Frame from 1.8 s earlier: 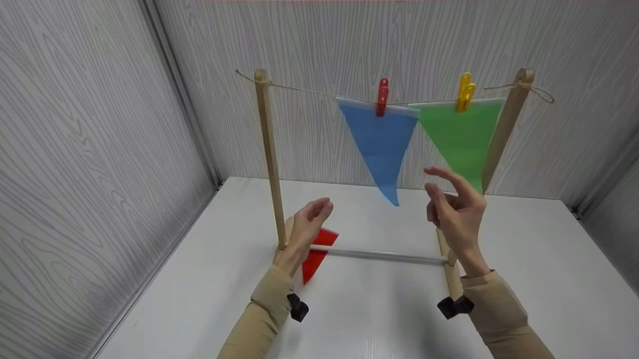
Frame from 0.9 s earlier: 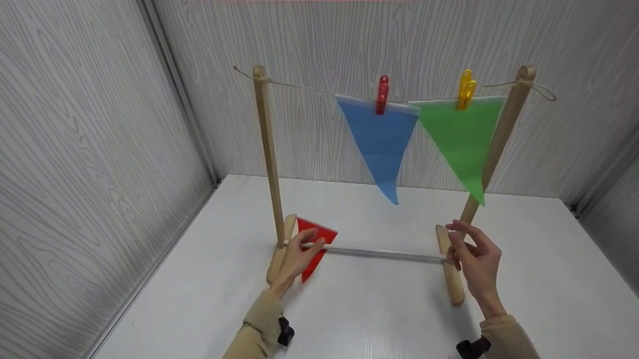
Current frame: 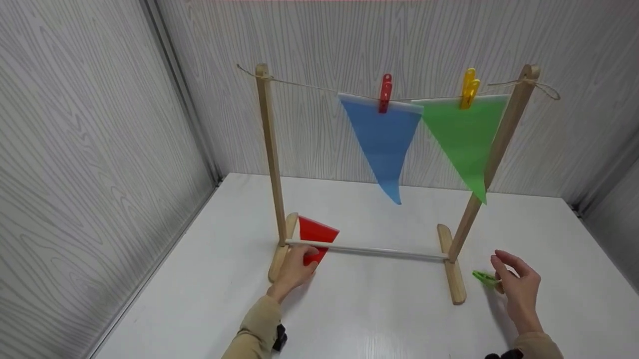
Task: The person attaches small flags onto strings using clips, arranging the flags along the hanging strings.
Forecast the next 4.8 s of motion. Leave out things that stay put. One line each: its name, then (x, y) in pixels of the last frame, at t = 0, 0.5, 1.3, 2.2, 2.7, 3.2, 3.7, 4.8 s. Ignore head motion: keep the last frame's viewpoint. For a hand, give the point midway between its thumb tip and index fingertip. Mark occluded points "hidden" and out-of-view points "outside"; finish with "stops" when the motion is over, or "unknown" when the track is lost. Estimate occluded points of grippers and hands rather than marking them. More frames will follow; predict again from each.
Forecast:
red triangular flag: (316, 242) (316, 243) (316, 251) (323, 264) (322, 268) (321, 271) (320, 278) (320, 280)
left hand: (313, 252) (309, 259) (314, 262) (314, 263) (315, 254) (313, 258) (319, 254) (325, 259)
right hand: (487, 247) (493, 263) (492, 271) (491, 274) stops

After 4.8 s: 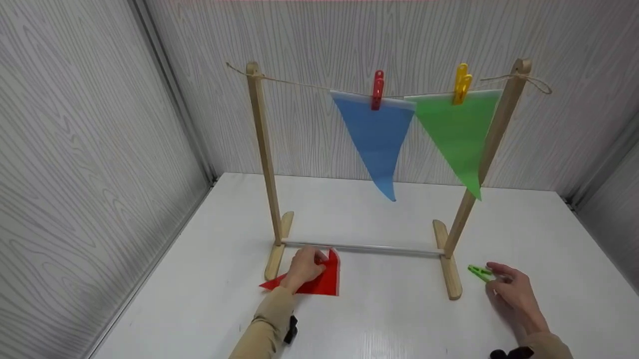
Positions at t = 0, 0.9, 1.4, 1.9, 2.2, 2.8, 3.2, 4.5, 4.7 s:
red triangular flag: (316, 278) (321, 267) (325, 266) (325, 264) (324, 262) (321, 259) (320, 250) (314, 234) (315, 232)
green clothespin: (480, 272) (480, 272) (480, 272) (482, 269) (483, 265) (481, 258) (481, 252) (480, 232) (476, 230)
left hand: (321, 258) (318, 242) (314, 235) (314, 231) (313, 230) (309, 224) (307, 219) (290, 201) (288, 198)
right hand: (484, 270) (482, 271) (482, 269) (485, 266) (484, 263) (480, 259) (476, 251) (476, 233) (473, 232)

